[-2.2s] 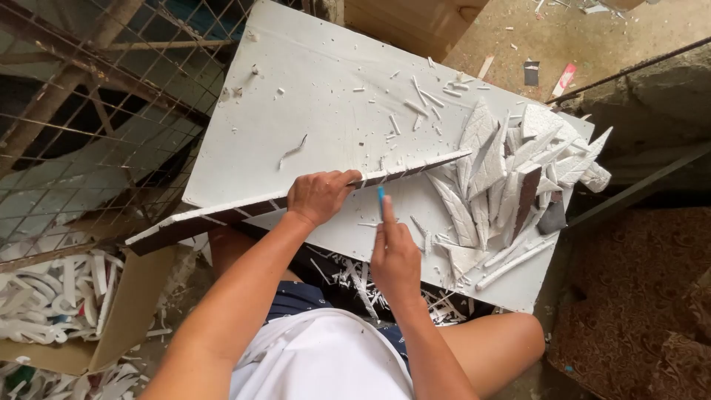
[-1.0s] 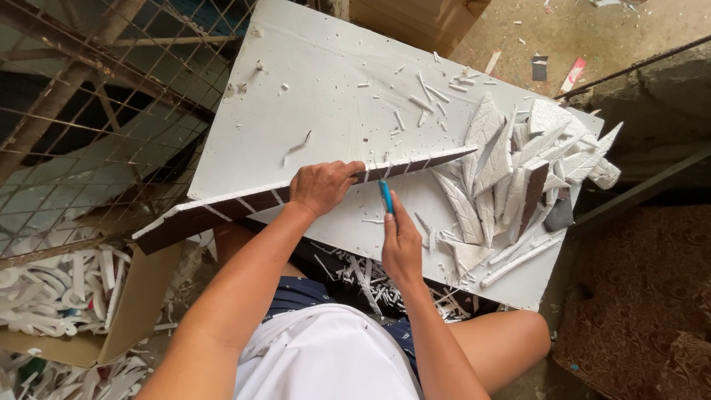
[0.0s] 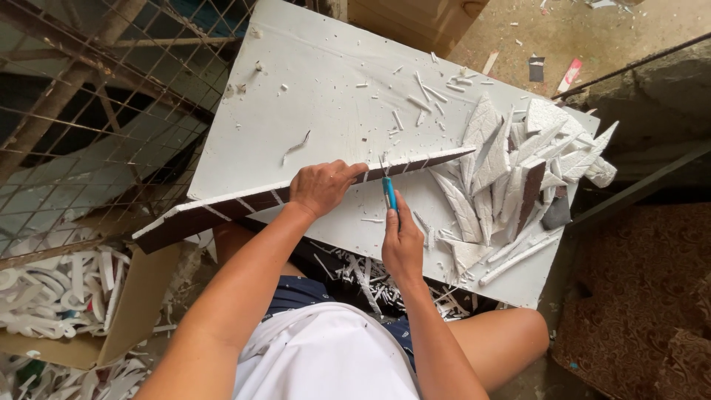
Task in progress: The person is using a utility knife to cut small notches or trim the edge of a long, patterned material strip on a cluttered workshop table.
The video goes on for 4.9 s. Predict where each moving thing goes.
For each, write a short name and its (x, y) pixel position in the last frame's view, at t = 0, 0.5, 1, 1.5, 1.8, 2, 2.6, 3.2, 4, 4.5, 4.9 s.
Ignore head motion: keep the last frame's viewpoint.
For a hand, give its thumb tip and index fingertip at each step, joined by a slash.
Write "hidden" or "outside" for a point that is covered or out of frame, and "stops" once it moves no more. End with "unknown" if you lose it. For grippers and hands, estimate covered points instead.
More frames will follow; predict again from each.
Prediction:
blue utility knife: (389, 191) (394, 197) (395, 198) (415, 200) (404, 202) (420, 210) (396, 204) (383, 196) stops
left hand: (351, 179)/(361, 171) (364, 176)/(365, 173) (334, 198)/(331, 173) (342, 178)/(344, 166) (327, 181)/(328, 174) (338, 185)/(339, 181) (344, 179)/(349, 172) (344, 179)/(349, 169) (349, 176)/(363, 166) stops
right hand: (393, 213)/(394, 194) (395, 215)/(399, 196) (397, 216)/(399, 197) (415, 222)/(424, 194) (406, 223)/(411, 198) (423, 231)/(427, 207) (399, 224)/(404, 198) (388, 216)/(388, 191) (390, 215)/(390, 187) (389, 217)/(389, 187) (390, 211)/(391, 184)

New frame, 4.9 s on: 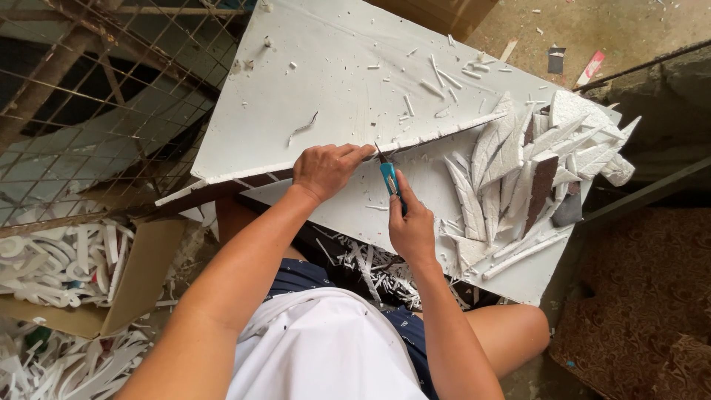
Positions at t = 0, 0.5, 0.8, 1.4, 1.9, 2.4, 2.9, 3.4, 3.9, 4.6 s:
right hand: (395, 199)/(398, 171) (392, 211)/(390, 181) (392, 211)/(390, 178) (385, 209)/(384, 176) (385, 206)/(382, 174) (379, 206)/(379, 173) (378, 206)/(377, 174) (390, 202)/(391, 173) (408, 198)/(409, 182) (394, 188)/(393, 176)

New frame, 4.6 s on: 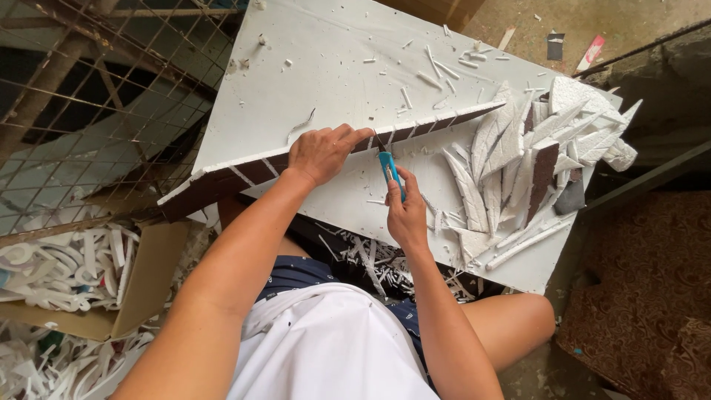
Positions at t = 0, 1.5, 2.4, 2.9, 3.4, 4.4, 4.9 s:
left hand: (348, 145)/(367, 133) (349, 148)/(362, 136) (351, 150)/(366, 139) (332, 153)/(335, 142) (348, 152)/(349, 140) (351, 156)/(349, 150) (349, 155)/(348, 146)

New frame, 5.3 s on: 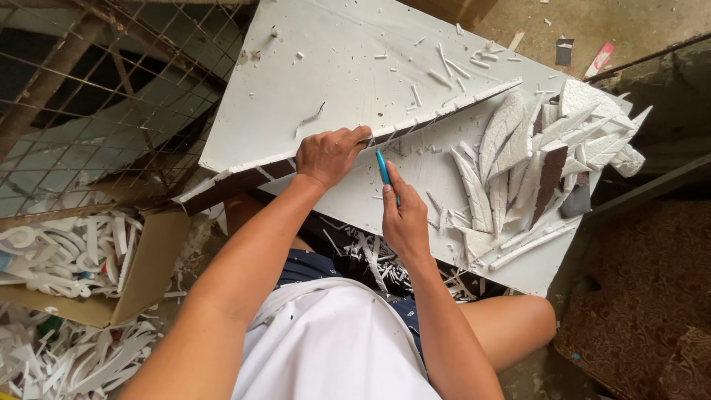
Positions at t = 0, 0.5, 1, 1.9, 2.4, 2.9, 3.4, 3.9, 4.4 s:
blue utility knife: (383, 169) (384, 169) (381, 167) (380, 165) (381, 163) (398, 164) (388, 164) (388, 161) (382, 167)

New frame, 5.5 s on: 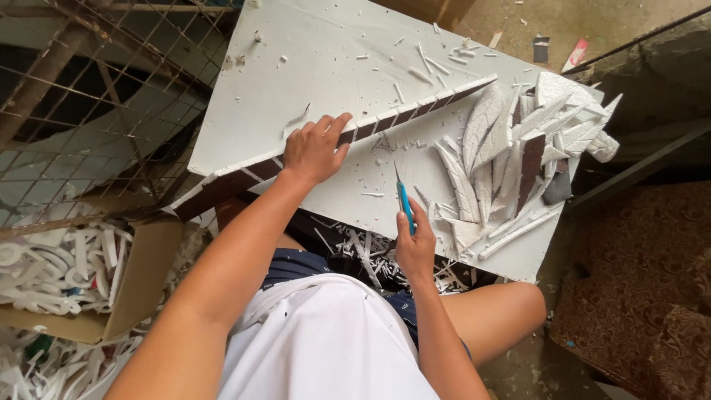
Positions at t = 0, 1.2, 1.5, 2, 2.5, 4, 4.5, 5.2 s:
long tapered brown and white foam strip: (327, 142) (350, 133) (344, 132) stops
blue utility knife: (403, 200) (424, 204) (417, 178) (385, 157) (382, 154) (381, 153) (379, 150) (375, 155)
left hand: (344, 146)/(347, 122) (355, 140)/(361, 117) (337, 138)/(344, 128) (341, 136)/(353, 121) (344, 136)/(364, 122) (345, 135)/(354, 133) stops
right hand: (400, 213)/(404, 198) (424, 223)/(427, 205) (417, 199)/(420, 176) (389, 177)/(392, 150) (387, 173)/(389, 147) (387, 171)/(387, 147) (384, 165)/(382, 142) (383, 181)/(379, 147)

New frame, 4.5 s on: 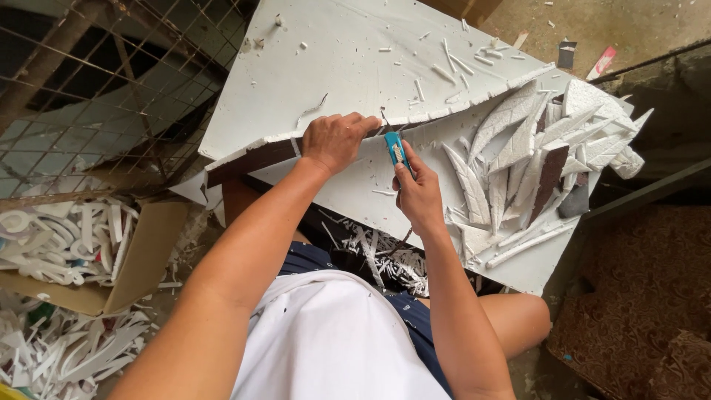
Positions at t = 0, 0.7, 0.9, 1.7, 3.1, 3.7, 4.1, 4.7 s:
blue utility knife: (396, 150) (391, 156) (391, 156) (388, 151) (394, 145) (390, 153) (392, 147) (382, 156)
left hand: (360, 131)/(371, 130) (360, 129)/(371, 129) (360, 130)/(371, 129) (359, 128)/(371, 128) (358, 122)/(374, 112) (357, 122)/(369, 113) (357, 123)/(368, 111) (328, 134)/(334, 123)
right hand: (400, 166)/(400, 143) (397, 183)/(397, 148) (396, 185)/(396, 148) (392, 188)/(389, 147) (397, 159)/(396, 145) (391, 169)/(395, 147) (396, 163)/(398, 142) (383, 179)/(390, 148)

